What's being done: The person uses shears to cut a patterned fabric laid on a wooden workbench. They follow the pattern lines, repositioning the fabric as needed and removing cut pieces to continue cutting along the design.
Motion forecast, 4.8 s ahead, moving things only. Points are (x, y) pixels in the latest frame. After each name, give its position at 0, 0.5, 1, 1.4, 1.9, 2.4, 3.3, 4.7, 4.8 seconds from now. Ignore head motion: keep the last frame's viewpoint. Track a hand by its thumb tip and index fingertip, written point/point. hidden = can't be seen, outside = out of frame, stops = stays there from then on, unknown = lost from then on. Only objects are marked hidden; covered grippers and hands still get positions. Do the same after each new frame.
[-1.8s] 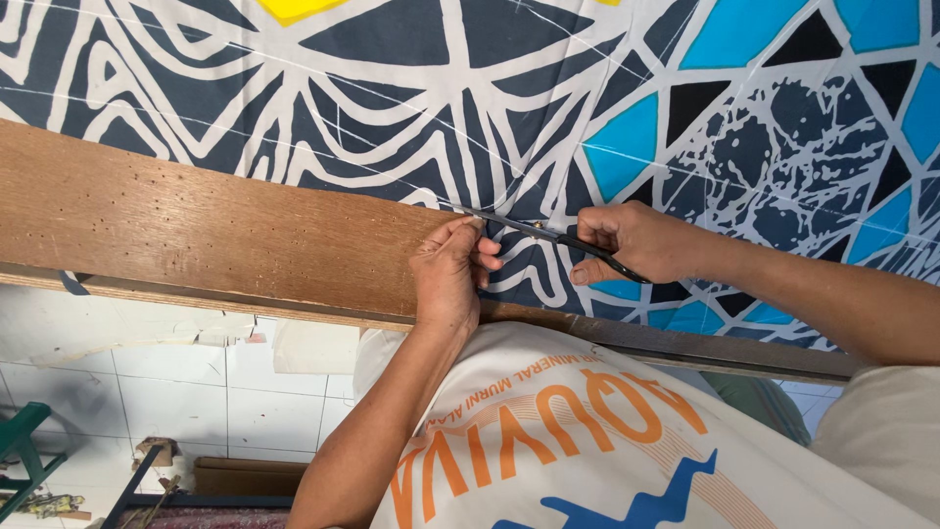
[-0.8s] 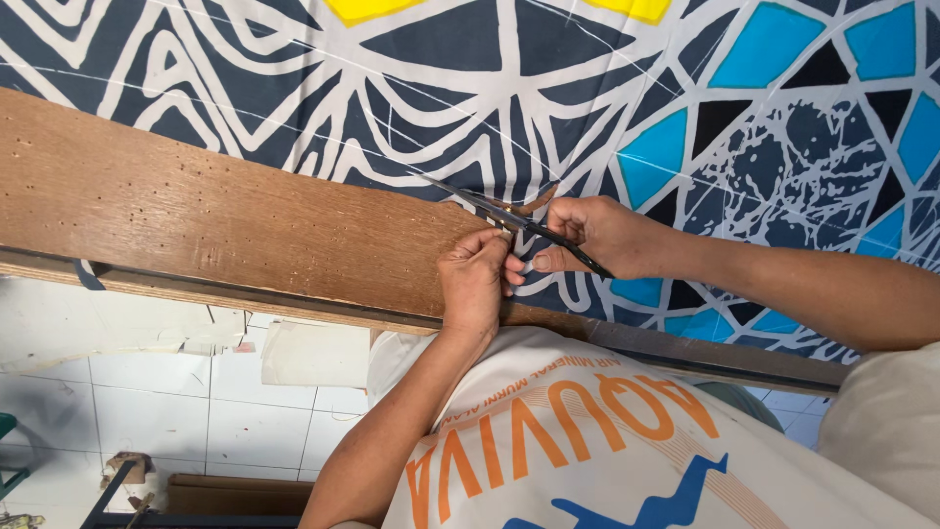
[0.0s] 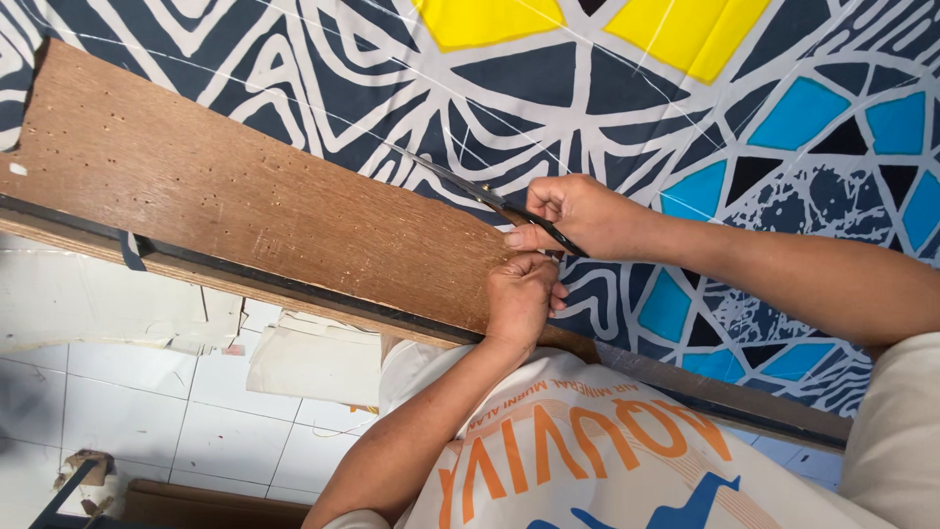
black-handled shears: (496, 203) (436, 171) (358, 140) (313, 121) (242, 93) (225, 86) (262, 97) (190, 114) (190, 113)
thin navy-and-white fabric strip: (448, 193) (404, 172) (393, 161) (410, 172) (415, 174) (422, 186) (161, 227) (180, 207) (180, 207)
left hand: (553, 265)/(563, 275) (555, 267)/(565, 275) (556, 269)/(565, 278) (557, 272)/(566, 281) (559, 277)/(568, 285) (520, 292)/(527, 294) (153, 87)/(105, 53) (135, 83)/(119, 76) (133, 80)/(114, 77)
right hand: (511, 242)/(542, 236) (449, 208)/(485, 202) (369, 171)/(409, 169) (321, 150)/(370, 149) (252, 121)/(309, 119) (239, 124)/(288, 109) (276, 144)/(323, 140) (171, 165)/(212, 178) (168, 167)/(209, 180)

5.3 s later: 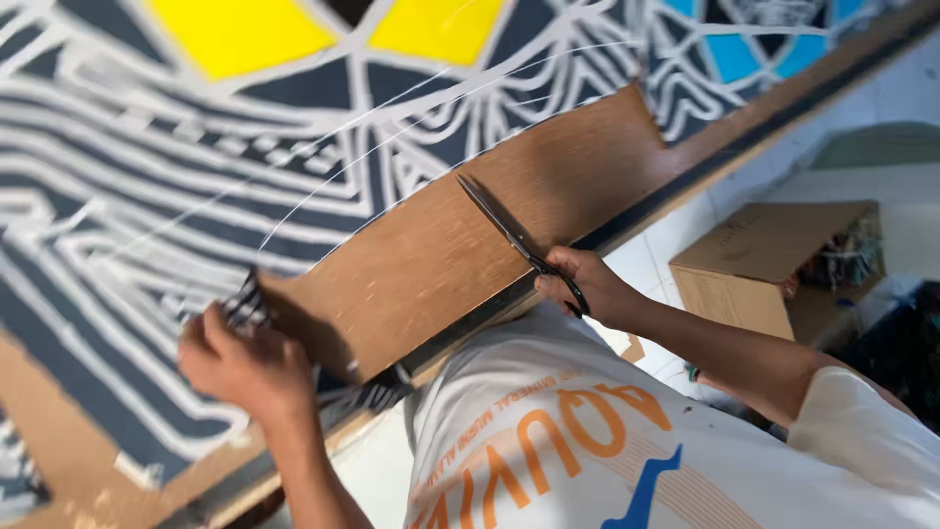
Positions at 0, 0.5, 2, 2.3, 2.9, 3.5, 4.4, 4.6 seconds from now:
black-handled shears: (521, 245) (704, 93) (688, 10) (687, 11) (654, 9) outside outside (525, 7)
left hand: (258, 323)/(224, 302) (603, 111)/(609, 66) (631, 65)/(633, 39) (641, 60)/(635, 22) (649, 48)/(627, 16) (642, 49)/(632, 7) (647, 57)/(629, 14) (650, 51)/(635, 6)
right hand: (539, 281)/(552, 287) (716, 107)/(721, 136) (730, 28)/(741, 17) (733, 26)/(744, 17) (695, 25)/(711, 11) (657, 12)/outside (598, 12)/outside (564, 21)/outside

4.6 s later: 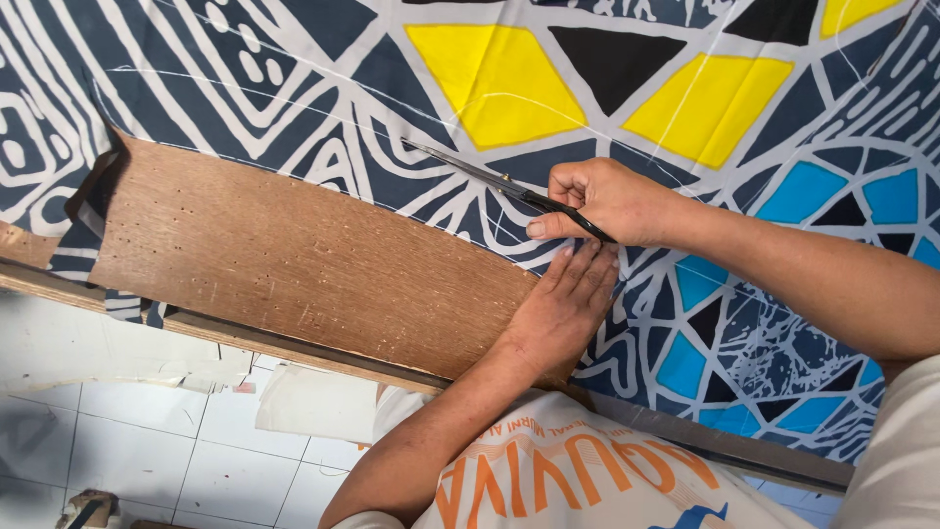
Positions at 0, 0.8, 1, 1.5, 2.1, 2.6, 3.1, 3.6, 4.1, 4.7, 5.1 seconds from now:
black-handled shears: (514, 190) (407, 141) (396, 131) (323, 98) (259, 54) (301, 63) (630, 141) (616, 200) (438, 183) (395, 206) (447, 210)
curved navy-and-white fabric band: (352, 165) (352, 165) (352, 165) (352, 165) (352, 165) (352, 165) (369, 133) (197, 68) outside outside outside
left hand: (596, 306)/(612, 260) (610, 297)/(623, 252) (614, 295)/(625, 251) (621, 299)/(640, 253) (630, 298)/(650, 255) (615, 302)/(636, 265) (424, 150)/(373, 128) (230, 40)/(226, 56) outside outside unknown
right hand: (533, 234)/(570, 221) (431, 184)/(470, 171) (420, 168)/(459, 158) (352, 136)/(397, 125) (308, 106)/(346, 59) (357, 107)/(394, 71) (630, 175)/(643, 190) (611, 238)/(618, 246) (439, 222)/(446, 231) (371, 235)/(383, 247) (435, 226)/(427, 250)

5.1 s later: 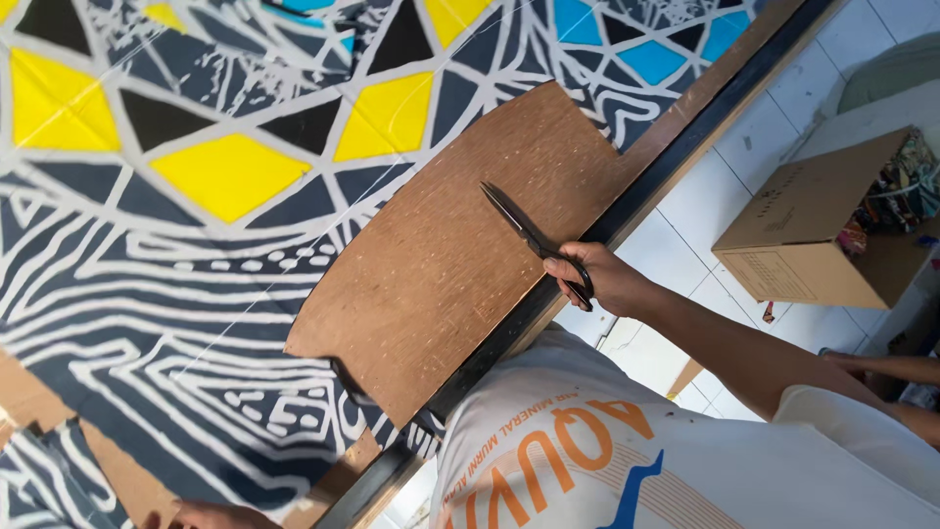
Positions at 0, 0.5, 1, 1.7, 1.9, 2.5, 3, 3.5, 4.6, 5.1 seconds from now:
black-handled shears: (538, 245) (597, 153) (600, 138) (584, 162) (586, 158) (559, 191) (550, 200) (563, 175) (513, 164) (473, 189)
right hand: (544, 261)/(558, 276) (601, 157)/(604, 181) (609, 164)/(612, 174) (614, 186)/(626, 188) (608, 184)/(621, 182) (579, 206)/(588, 206) (578, 215)/(590, 215) (588, 178)/(601, 176) (548, 156)/(557, 133) (505, 184)/(512, 163)

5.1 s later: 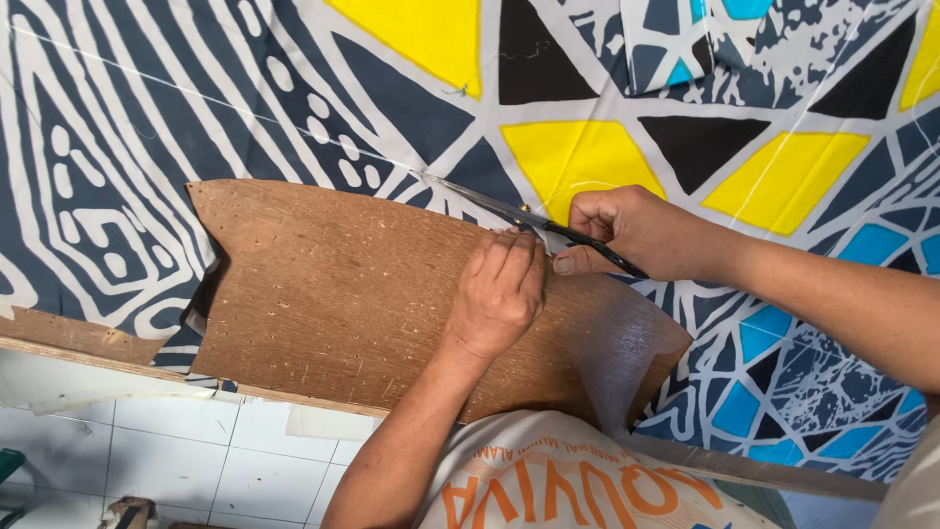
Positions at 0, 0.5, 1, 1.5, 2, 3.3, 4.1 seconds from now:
black-handled shears: (532, 220) (461, 188) (383, 151) (289, 118) (174, 80) (519, 302) (457, 331)
thin navy-and-white fabric strip: (179, 350) (179, 350) (179, 350) (179, 350) (179, 350) (252, 274) (388, 224)
left hand: (540, 253)/(540, 242) (538, 259)/(541, 247) (551, 252)/(552, 232) (556, 254)/(552, 232) (554, 255)/(556, 244) (284, 304)/(270, 304) (320, 274)/(324, 253)
right hand: (560, 269)/(587, 256) (481, 232)/(520, 220) (404, 194)/(451, 184) (307, 160)/(364, 154) (192, 122)/(263, 118) (533, 331)/(543, 340) (447, 371)/(455, 376)

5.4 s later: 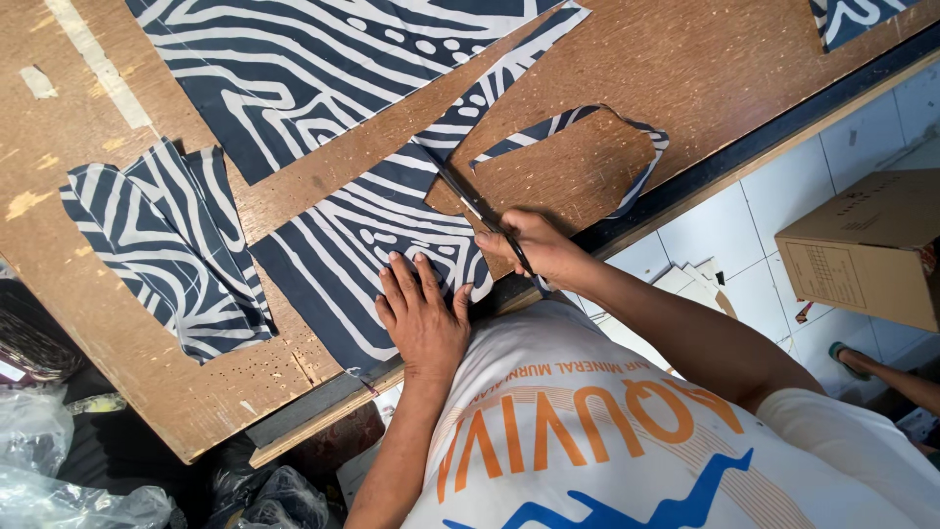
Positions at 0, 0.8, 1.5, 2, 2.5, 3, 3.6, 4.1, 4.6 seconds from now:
black-handled shears: (479, 210) (490, 167) (542, 152) (535, 178) (475, 202) (309, 204) (289, 196) (269, 170) (224, 138)
wide navy-and-white fabric offcut: (367, 264) (357, 224) (355, 245) outside outside stops
tapered dotted fabric scrap: (496, 81) (471, 73) stops
left hand: (469, 286)/(417, 255) (439, 263)/(395, 241) (350, 265)/(344, 283) outside unknown
right hand: (481, 240)/(504, 249) (497, 202)/(510, 208) (540, 185)/(556, 196) (534, 207)/(544, 220) (471, 239)/(487, 235) (316, 235)/(341, 232) (293, 232)/(315, 236) (272, 200)/(299, 204) (224, 168)/(253, 173)

